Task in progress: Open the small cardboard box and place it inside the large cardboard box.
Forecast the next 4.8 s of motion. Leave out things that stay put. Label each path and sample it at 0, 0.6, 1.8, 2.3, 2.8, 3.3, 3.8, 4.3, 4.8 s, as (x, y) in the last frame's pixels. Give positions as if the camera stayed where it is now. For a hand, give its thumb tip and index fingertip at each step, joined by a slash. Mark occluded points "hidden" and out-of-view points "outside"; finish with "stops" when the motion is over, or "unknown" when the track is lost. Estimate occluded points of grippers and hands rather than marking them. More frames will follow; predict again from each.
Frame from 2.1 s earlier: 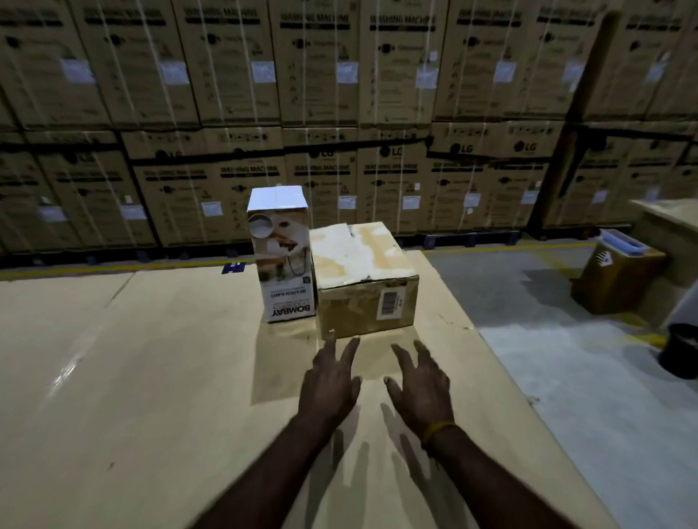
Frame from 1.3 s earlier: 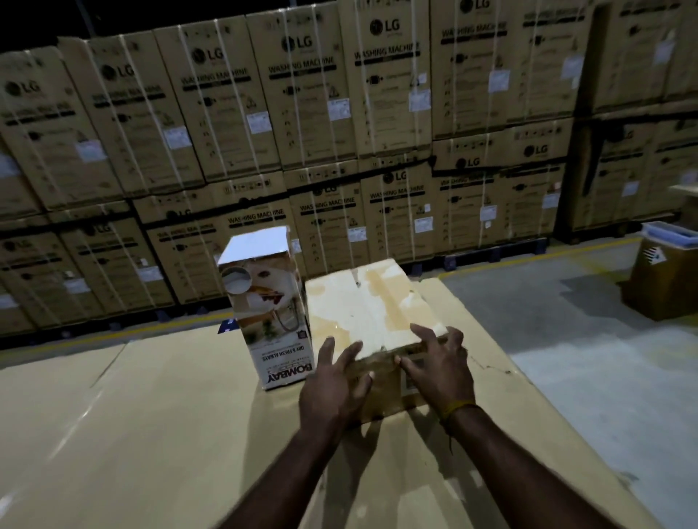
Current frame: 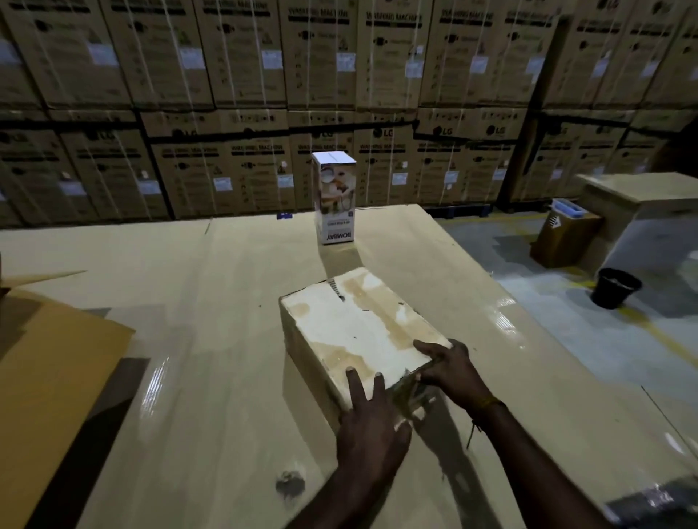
small brown cardboard box with white top flaps: (360, 344) (356, 363) (383, 333) (380, 335) (374, 325) (374, 341) (373, 343) (373, 348) (375, 339)
left hand: (408, 416)/(379, 370) (410, 401)/(406, 370) (376, 340)/(363, 318) (373, 346)/(365, 296) (365, 342)/(370, 332) (384, 403)/(380, 363) (366, 363)/(364, 342) (366, 340)/(360, 315) (365, 319)/(354, 279)
right hand: (417, 381)/(424, 347) (414, 375)/(420, 351) (386, 365)/(390, 318) (381, 357)/(394, 291) (410, 354)/(407, 344) (382, 445)/(384, 377) (395, 366)/(395, 341) (384, 338)/(396, 314) (385, 310)/(405, 271)

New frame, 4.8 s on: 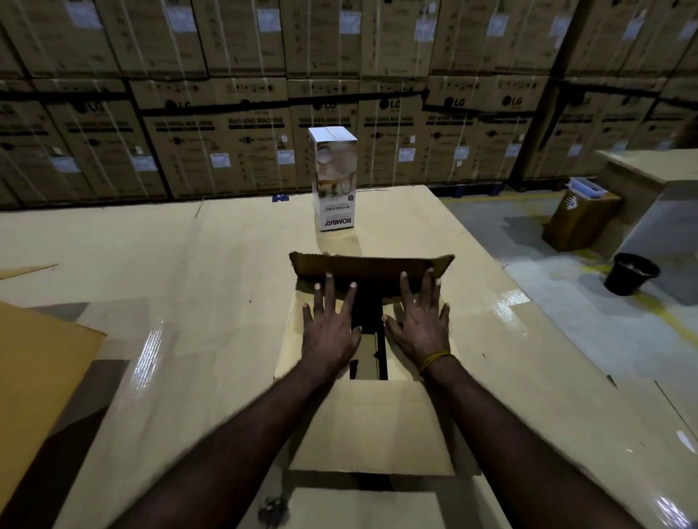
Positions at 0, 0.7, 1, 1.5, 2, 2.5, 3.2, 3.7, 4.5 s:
small brown cardboard box with white top flaps: (371, 354) (370, 346) (367, 349) (353, 363) (357, 365) (373, 363) (371, 368) (367, 363) (354, 371)
left hand: (361, 325)/(349, 280) (348, 292)/(348, 267) (347, 294)/(341, 272) (341, 327)/(326, 285) (366, 325)/(373, 306) (412, 288)/(412, 255) (410, 328)/(426, 300) (375, 351)/(381, 333) (348, 362)/(353, 352)
right hand: (384, 315)/(407, 272) (379, 313)/(398, 270) (372, 340)/(390, 281) (372, 354)/(371, 313) (397, 366)/(387, 319) (451, 325)/(452, 274) (436, 339)/(444, 309) (380, 374)/(390, 362) (335, 415)/(356, 378)

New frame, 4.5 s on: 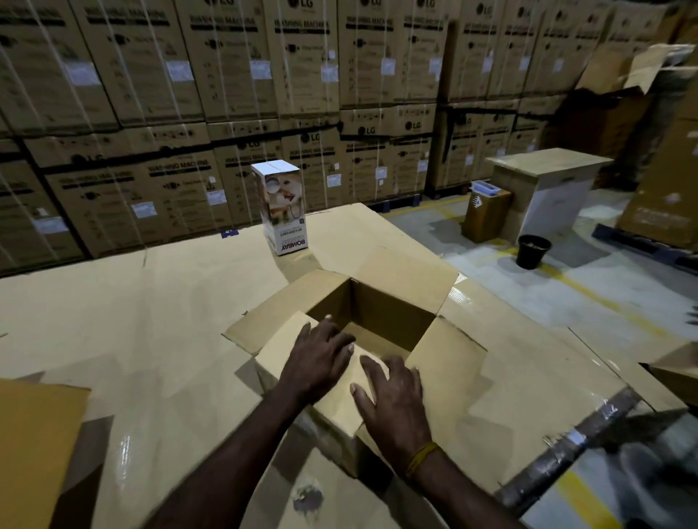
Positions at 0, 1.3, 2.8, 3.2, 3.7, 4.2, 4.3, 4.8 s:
small brown cardboard box with white top flaps: (354, 349) (369, 380) (337, 385) (359, 413) (369, 439) (356, 516) outside outside
left hand: (348, 344)/(348, 338) (312, 467)/(299, 433) (344, 460)/(310, 439) (345, 488)/(319, 471) outside/(334, 521) outside outside outside
right hand: (350, 385)/(359, 353) (383, 488)/(348, 446) (383, 437)/(399, 391) (403, 461)/(421, 419) (418, 495)/(432, 444) outside outside outside

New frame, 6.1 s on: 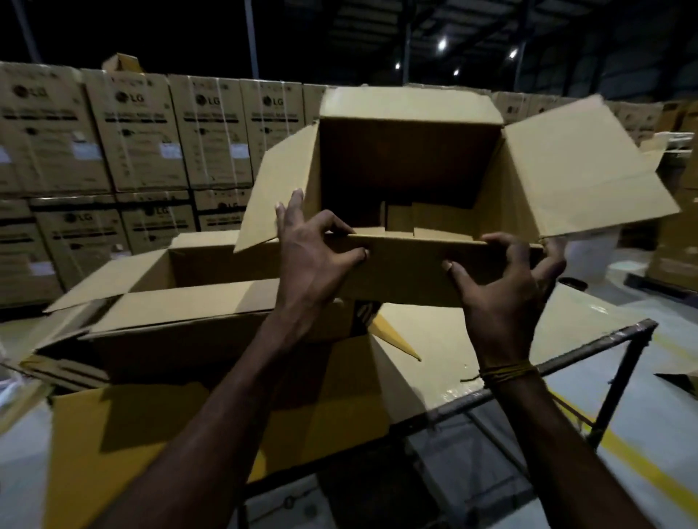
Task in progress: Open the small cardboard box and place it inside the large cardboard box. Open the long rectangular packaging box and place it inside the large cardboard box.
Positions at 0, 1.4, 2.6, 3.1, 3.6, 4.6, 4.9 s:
small brown cardboard box with white top flaps: (409, 202) (234, 265) (233, 278) (227, 279) (227, 279) hidden hidden
left hand: (363, 249)/(349, 227) (194, 280)/(185, 292) (224, 279)/(215, 290) (312, 273)/(308, 246) (444, 293)/(437, 262) (477, 289)/(466, 271) (471, 281)/(460, 264)
right hand: (449, 263)/(485, 239) (248, 277)/(270, 272) (254, 278)/(265, 281) (319, 275)/(325, 249) (454, 297)/(458, 265) (486, 292)/(487, 271) (479, 284)/(480, 264)

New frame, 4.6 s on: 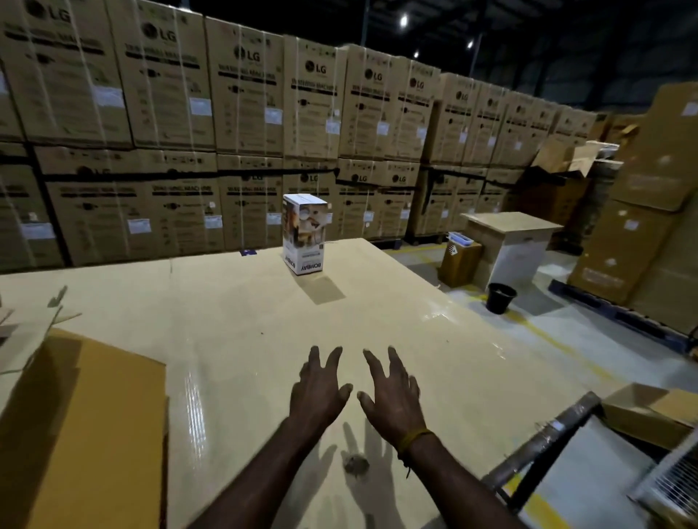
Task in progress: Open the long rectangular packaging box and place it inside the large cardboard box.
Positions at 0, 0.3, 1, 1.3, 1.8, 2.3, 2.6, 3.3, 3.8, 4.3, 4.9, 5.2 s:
long printed Bombay packaging box: (304, 235) (304, 235) (304, 235) (304, 235) (305, 235) (319, 252) (340, 285) (371, 340) (352, 318) (379, 335) (362, 314) (360, 313)
left hand: (348, 382)/(336, 343) (352, 350)/(340, 317) (346, 268)/(337, 245) (327, 242)/(324, 220) (311, 212)/(303, 198) (325, 223)/(325, 217) (351, 254)/(351, 244) (374, 305)/(371, 280) (392, 360)/(377, 323) (407, 321)/(390, 293) (375, 269)/(362, 256) (371, 266)/(357, 251)
right hand: (363, 389)/(370, 347) (365, 355)/(371, 320) (358, 267)/(361, 244) (336, 242)/(340, 222) (315, 214)/(323, 196) (334, 224)/(334, 216) (362, 254)/(360, 242) (393, 366)/(403, 330) (398, 360)/(395, 327) (418, 322)/(429, 293) (394, 271)/(391, 256) (385, 282)/(386, 262)

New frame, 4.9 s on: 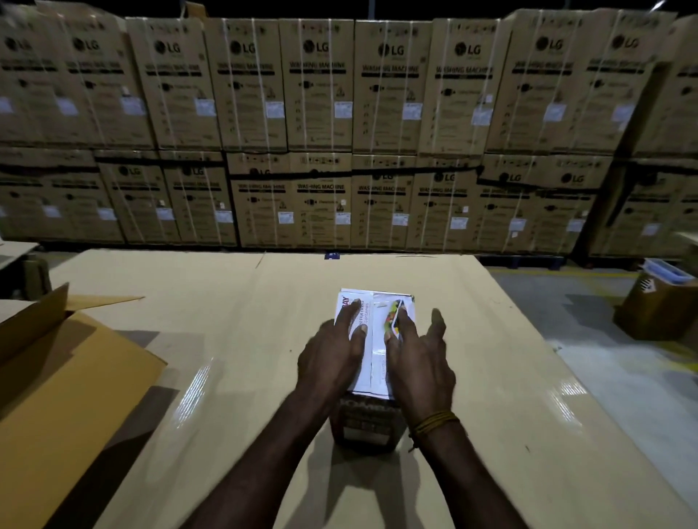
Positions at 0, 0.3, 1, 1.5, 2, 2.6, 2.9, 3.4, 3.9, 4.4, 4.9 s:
long printed Bombay packaging box: (371, 371) (367, 368) (377, 397) (374, 407) (368, 410) (371, 415) (374, 415) (372, 414) (365, 418) (364, 421) (369, 419)
left hand: (360, 324)/(355, 299) (360, 316)/(354, 290) (379, 340)/(385, 339) (411, 369)/(400, 371) (392, 363)/(407, 337) (396, 346)/(413, 324) (406, 360)/(407, 332) (373, 372)/(381, 337) (344, 384)/(376, 362) (366, 390)/(375, 397) (382, 391)/(389, 369)
right hand: (388, 333)/(398, 307) (366, 348)/(389, 313) (396, 357)/(400, 332) (423, 370)/(416, 344) (401, 369)/(400, 343) (404, 366)/(414, 336) (405, 361)/(414, 348) (397, 380)/(412, 335) (401, 398)/(396, 371) (392, 419)/(384, 389) (400, 386)/(394, 383)

